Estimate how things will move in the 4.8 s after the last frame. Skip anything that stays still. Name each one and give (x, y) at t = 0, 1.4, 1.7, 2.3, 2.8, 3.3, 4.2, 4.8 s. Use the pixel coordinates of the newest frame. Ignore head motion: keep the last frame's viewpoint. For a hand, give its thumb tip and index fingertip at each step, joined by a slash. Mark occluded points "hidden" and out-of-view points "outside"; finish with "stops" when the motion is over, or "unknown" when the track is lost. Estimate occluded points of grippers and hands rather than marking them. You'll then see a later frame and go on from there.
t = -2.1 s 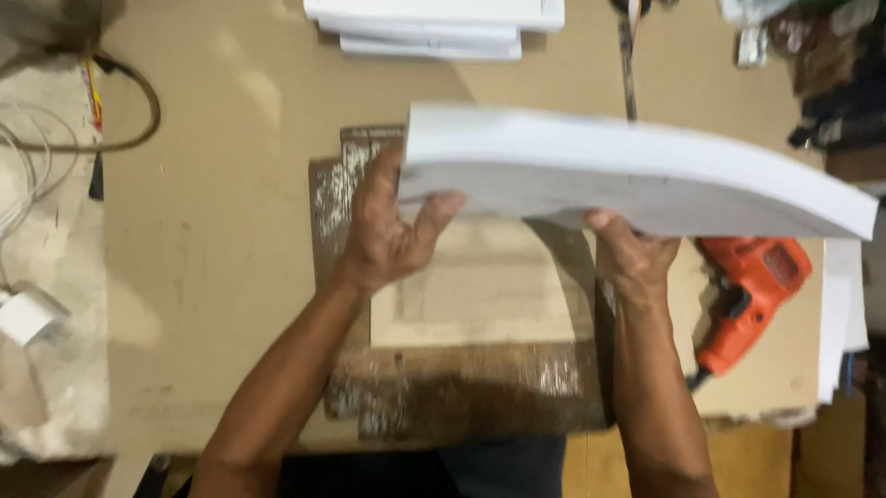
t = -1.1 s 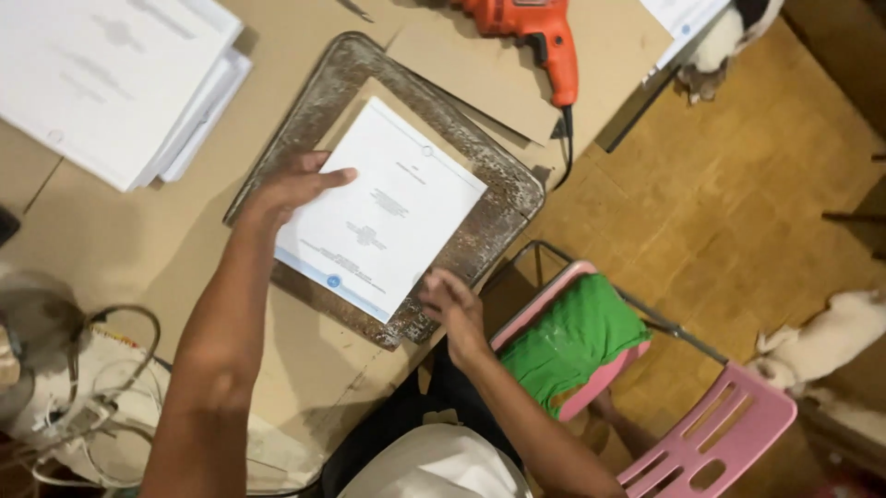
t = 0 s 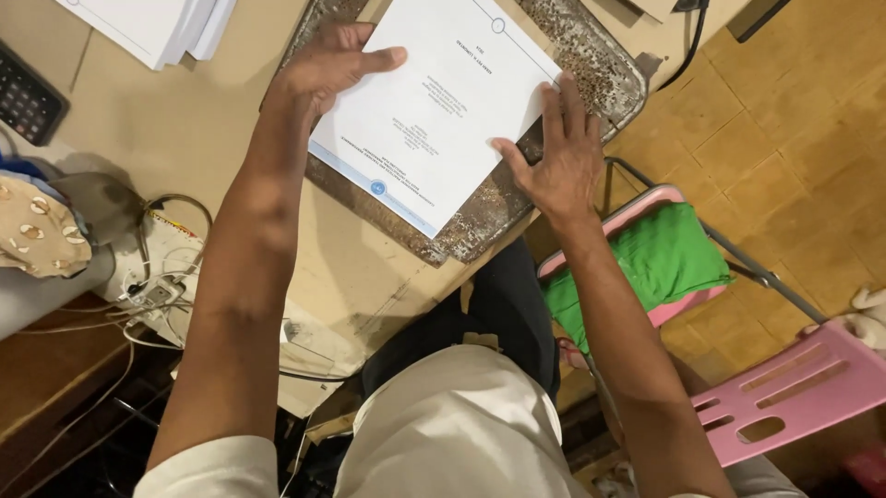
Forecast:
thick stack of white printed pages with blue-bordered cover: (433, 104) (408, 117) (404, 109) (401, 105) (410, 108) (386, 96) (418, 114) (429, 107)
left hand: (406, 56)/(404, 48) (323, 153)/(275, 141) (345, 150)/(285, 148) (349, 161)/(304, 168) (362, 172)/(329, 167) (298, 143)/(283, 125) (378, 211)/(366, 203) (388, 201)/(371, 195)
right hand: (495, 140)/(547, 84) (529, 83)/(543, 51) outside outside outside outside (487, 11)/(500, 12) (498, 16)/(508, 1)

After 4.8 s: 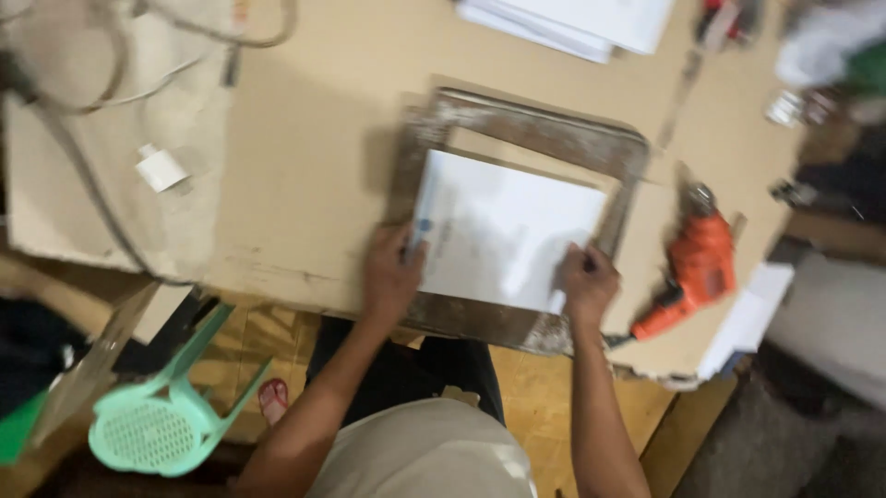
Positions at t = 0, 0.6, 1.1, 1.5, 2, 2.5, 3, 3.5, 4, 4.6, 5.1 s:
orange corded electric drill: (700, 260) (700, 260) (713, 265) (751, 315) (662, 433) (690, 297) (696, 299) (696, 299) (696, 299) (697, 284) (695, 442)
left hand: (424, 242)/(415, 220) (470, 256)/(469, 235) (547, 312)/(542, 280) (549, 309)/(547, 277) (557, 310)/(548, 256) (526, 293)/(534, 258) (528, 293)/(525, 250) (526, 291)/(522, 254) (525, 291)/(527, 250) (550, 306)/(553, 266) (555, 309)/(556, 251)
right hand: (575, 248)/(582, 246) (688, 321)/(708, 328) (719, 300)/(689, 285) (718, 346)/(721, 333) (650, 473)/(651, 460) (682, 324)/(653, 315) (577, 273)/(580, 266) (548, 299)/(555, 287) (627, 316)/(647, 315) (686, 316)/(667, 299) (660, 483)/(661, 470)

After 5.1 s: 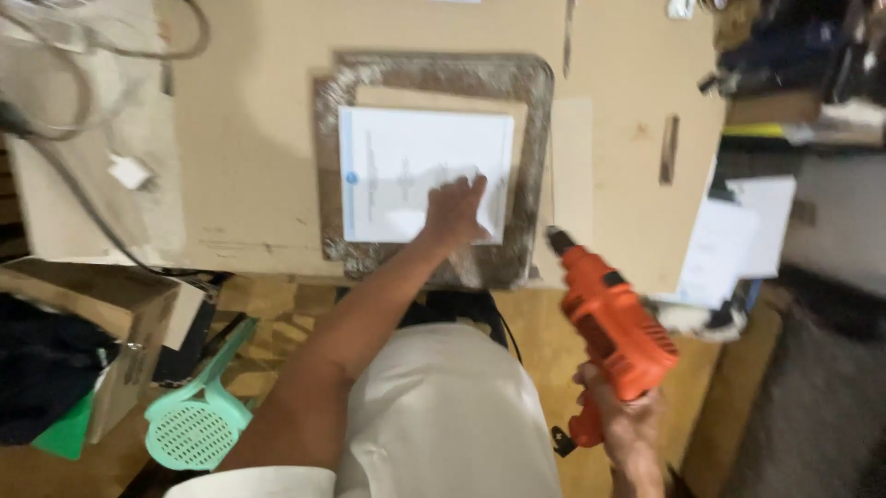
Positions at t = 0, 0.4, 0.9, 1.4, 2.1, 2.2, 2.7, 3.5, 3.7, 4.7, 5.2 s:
orange corded electric drill: (613, 321) (565, 341) (550, 321) (547, 318) (550, 316) (551, 315) (546, 304) (532, 281) (531, 279) (526, 278) (523, 337)
left hand: (491, 237)/(481, 182) (488, 235)/(482, 180) (494, 235)/(482, 181) (495, 236)/(482, 181) (495, 235)/(481, 180) (494, 234)/(481, 180) (494, 232)/(481, 183) (490, 228)/(481, 179) (490, 228)/(481, 180) (487, 224)/(481, 177) (473, 229)/(473, 197)
right hand: (588, 368)/(592, 358) (552, 391)/(563, 391) (542, 369)/(562, 350) (539, 365)/(557, 346) (539, 364)/(560, 352) (540, 364)/(560, 353) (543, 354)/(577, 310) (543, 337)/(563, 278) (541, 332)/(562, 275) (534, 330)/(561, 273) (519, 391)/(551, 358)

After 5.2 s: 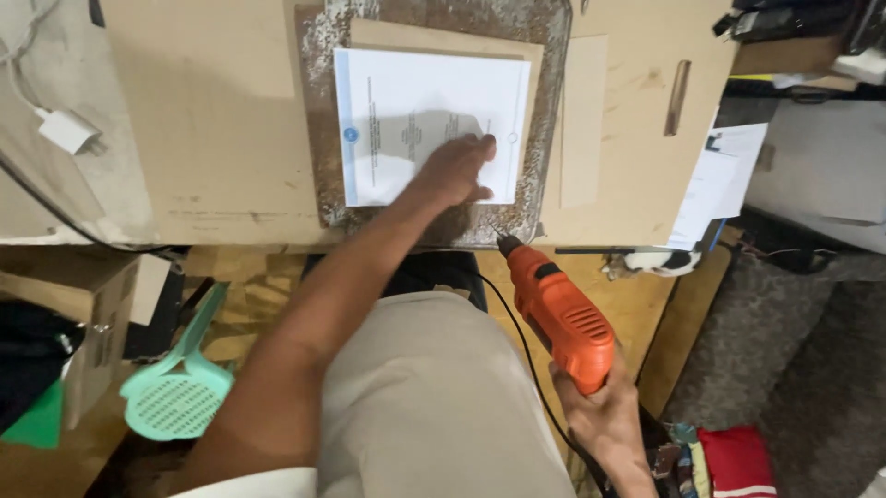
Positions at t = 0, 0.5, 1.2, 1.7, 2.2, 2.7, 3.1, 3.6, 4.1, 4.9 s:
orange corded electric drill: (561, 311) (523, 296) (515, 284) (515, 282) (521, 284) (521, 279) stops
left hand: (486, 193)/(485, 157) (450, 198)/(445, 150) (452, 197)/(447, 148) (452, 195)/(448, 145) (451, 193)/(448, 145) (446, 191)/(448, 146) stops
right hand: (559, 364)/(584, 328) (521, 352)/(554, 308) (513, 338)/(544, 293) (512, 335)/(547, 287) (516, 338)/(550, 298) (516, 336)/(548, 293) (514, 334)/(554, 285) (513, 333)/(546, 292) (513, 332)/(549, 285) (513, 332)/(543, 290)

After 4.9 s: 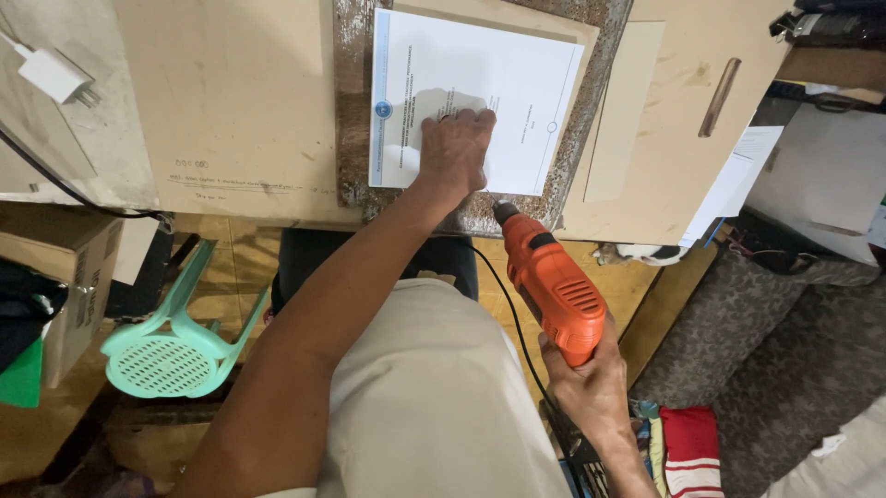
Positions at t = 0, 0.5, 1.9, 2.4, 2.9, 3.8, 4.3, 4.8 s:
orange corded electric drill: (554, 282) (552, 274) (537, 257) (550, 281) (502, 308) (493, 286) (493, 283) (487, 273)
left hand: (473, 177)/(484, 127) (471, 172)/(485, 128) (470, 160)/(485, 125) (475, 162)/(488, 124) (425, 170)/(436, 129) (431, 175)/(442, 124) (428, 172)/(444, 119) (427, 167)/(446, 115)
right hand: (547, 341)/(578, 299) (546, 333)/(583, 290) (539, 317)/(570, 259) (549, 340)/(583, 284) (497, 371)/(532, 327) (486, 346)/(530, 294) (485, 344)/(528, 292) (486, 337)/(522, 277)

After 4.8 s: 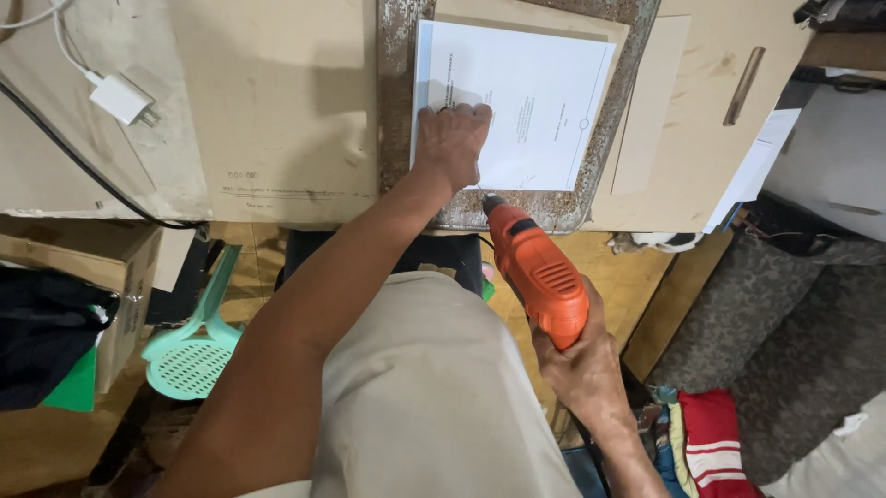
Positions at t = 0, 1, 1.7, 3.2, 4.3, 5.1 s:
orange corded electric drill: (537, 271) (533, 251) (549, 306) (465, 289) (465, 286) (456, 271)
left hand: (465, 170)/(481, 120) (464, 157)/(482, 125) (469, 171)/(482, 127) (428, 175)/(438, 147) (428, 178)/(427, 146) (418, 172)/(430, 143)
right hand: (540, 331)/(570, 273) (537, 311)/(560, 249) (537, 371)/(579, 332) (456, 350)/(503, 299) (456, 346)/(501, 293) (455, 341)/(488, 275)

